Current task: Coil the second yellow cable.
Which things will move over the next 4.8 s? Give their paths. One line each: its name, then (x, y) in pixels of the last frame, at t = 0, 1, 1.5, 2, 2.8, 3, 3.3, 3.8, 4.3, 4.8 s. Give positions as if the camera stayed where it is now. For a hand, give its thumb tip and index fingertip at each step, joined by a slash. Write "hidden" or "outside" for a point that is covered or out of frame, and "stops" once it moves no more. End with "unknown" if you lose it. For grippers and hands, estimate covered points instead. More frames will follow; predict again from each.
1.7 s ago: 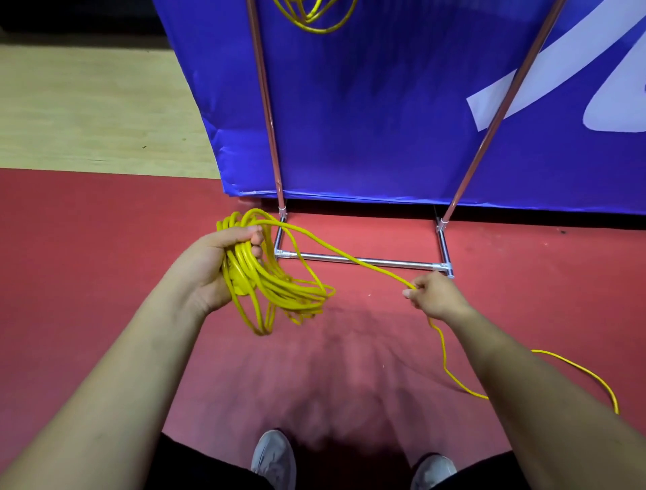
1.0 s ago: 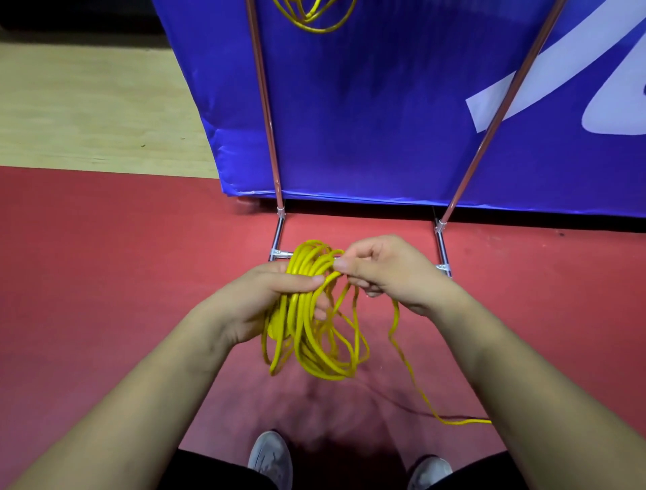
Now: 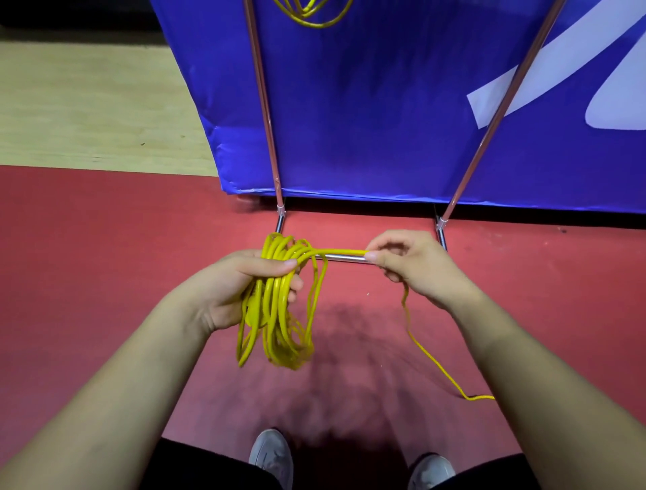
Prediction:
yellow extension cable: (277, 301) (281, 312) (292, 312) (285, 307) (289, 316) (277, 297) (264, 287) (298, 307) (297, 306) (294, 301)
left hand: (301, 274)/(302, 275) (295, 284)/(307, 281) (322, 297)/(320, 292) (298, 282)/(307, 277) (303, 277)/(307, 275) (285, 250)/(284, 249) (278, 237)/(272, 248) (321, 291)/(329, 285) (315, 280)/(320, 279) (303, 259)/(300, 266)
right hand: (366, 257)/(367, 258) (353, 250)/(343, 248) (330, 267)/(324, 264) (336, 284)/(340, 283) (357, 270)/(361, 277) (388, 285)/(396, 292) (380, 281)/(391, 284) (333, 278)/(339, 292) (372, 263)/(373, 267) (374, 297)/(388, 302)

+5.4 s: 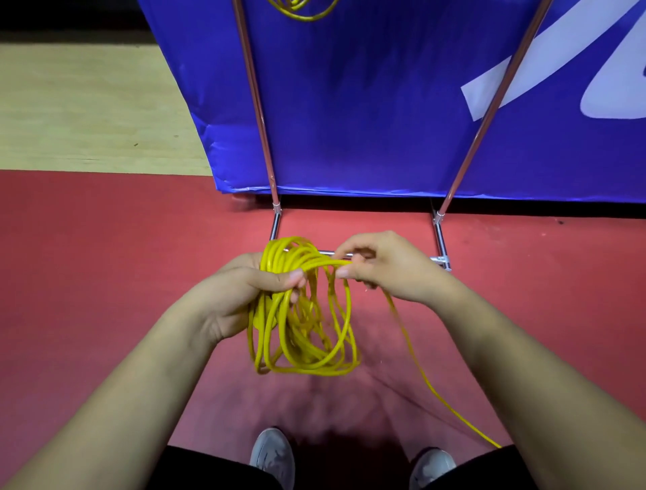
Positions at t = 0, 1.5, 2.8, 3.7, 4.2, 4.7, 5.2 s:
yellow extension cable: (293, 311) (296, 317) (304, 333) (280, 300) (267, 290) (291, 311) (271, 303)
left hand: (309, 285)/(304, 284) (312, 290)/(315, 289) (310, 320)/(309, 314) (291, 265)/(290, 226) (271, 240)/(280, 231) (312, 271)/(321, 252) (289, 262)/(292, 250)
right hand: (337, 274)/(338, 268) (327, 267)/(321, 263) (330, 302)/(313, 277) (363, 286)/(372, 291) (374, 268)/(379, 271) (320, 256)/(323, 269) (360, 271)/(356, 274)

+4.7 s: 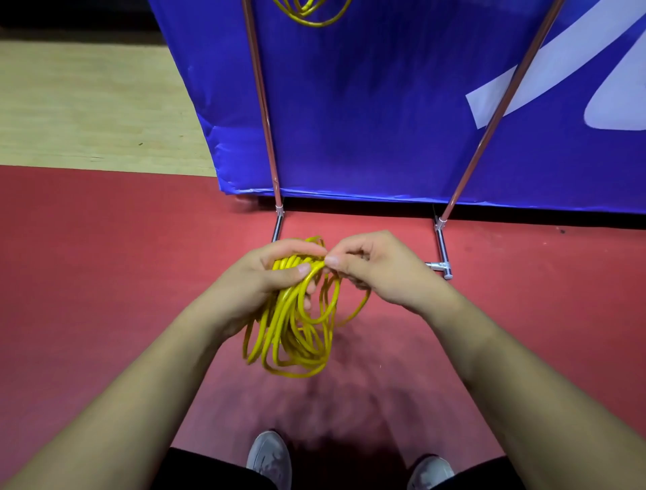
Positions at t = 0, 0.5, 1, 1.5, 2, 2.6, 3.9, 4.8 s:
yellow extension cable: (295, 313) (274, 305) (289, 327) (280, 308) (285, 325) (267, 317) (304, 333) (308, 317)
left hand: (317, 274)/(326, 256) (294, 265)/(297, 253) (312, 284)/(323, 267) (286, 262)/(287, 250) (308, 294)/(310, 270) (298, 291)/(303, 254) (314, 320)/(325, 265) (315, 302)/(319, 255)
right hand: (325, 259)/(327, 273) (363, 275)/(359, 278) (327, 273)/(325, 282) (356, 284)/(354, 293) (331, 292)/(343, 300) (341, 287)/(329, 288) (352, 275)/(351, 274) (325, 299)/(313, 263)

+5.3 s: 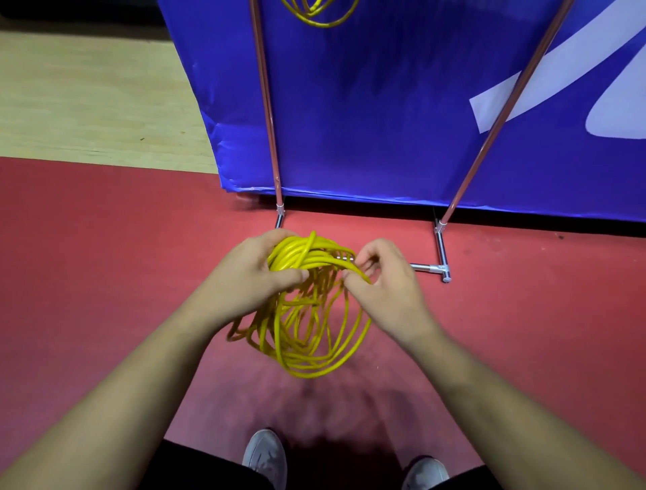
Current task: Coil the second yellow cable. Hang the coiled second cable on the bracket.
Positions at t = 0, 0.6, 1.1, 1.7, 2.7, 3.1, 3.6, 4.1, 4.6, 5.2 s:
yellow extension cable: (305, 303) (303, 295) (298, 299) (311, 304) (306, 305) (297, 298) (310, 303) (383, 311) (483, 327) (525, 277)
left hand: (311, 273)/(307, 250) (316, 260)/(314, 242) (303, 259)/(303, 248) (315, 257)/(316, 249) (311, 273)/(300, 255) (300, 272)/(293, 252) (310, 292)/(321, 252) (390, 258)/(386, 233) (479, 244)/(532, 162) (511, 197)/(569, 18)
right hand: (341, 275)/(354, 262) (305, 285)/(301, 244) (325, 271)/(320, 278) (299, 273)/(308, 249) (317, 271)/(320, 277) (323, 305)/(322, 271) (355, 260)/(371, 215) (386, 296)/(390, 199) (521, 231)/(545, 214) (632, 145)/(632, 153)

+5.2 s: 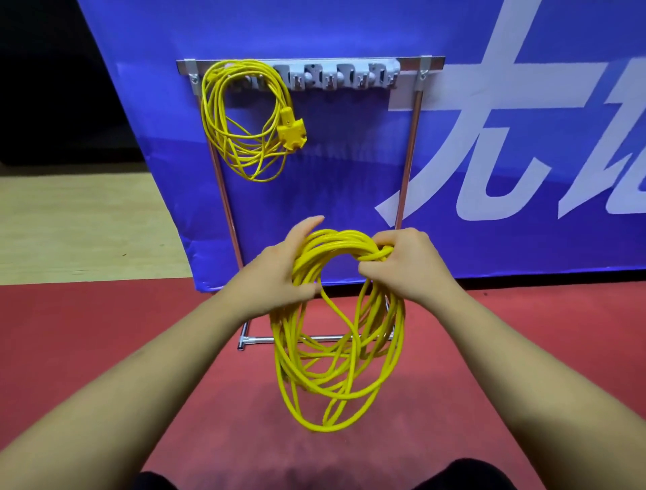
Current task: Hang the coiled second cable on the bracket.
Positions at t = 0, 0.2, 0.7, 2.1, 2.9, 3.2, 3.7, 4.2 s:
yellow extension cable: (338, 325) (332, 300) (304, 208) (383, 25) (381, 86) (380, 83) stops
left hand: (325, 289)/(327, 221) (314, 260)/(320, 244) (302, 189)/(316, 163) (360, 22)/(358, 16) (355, 80)/(361, 66) (356, 83)/(362, 66) (369, 69)/(366, 62) (367, 70)/(370, 60)
right hand: (365, 263)/(371, 265) (366, 247)/(367, 245) (331, 196)/(343, 184) (410, 14)/(405, 0) (397, 80)/(397, 73) (402, 86)/(397, 68) (394, 68)/(390, 64) (397, 72)/(393, 68)

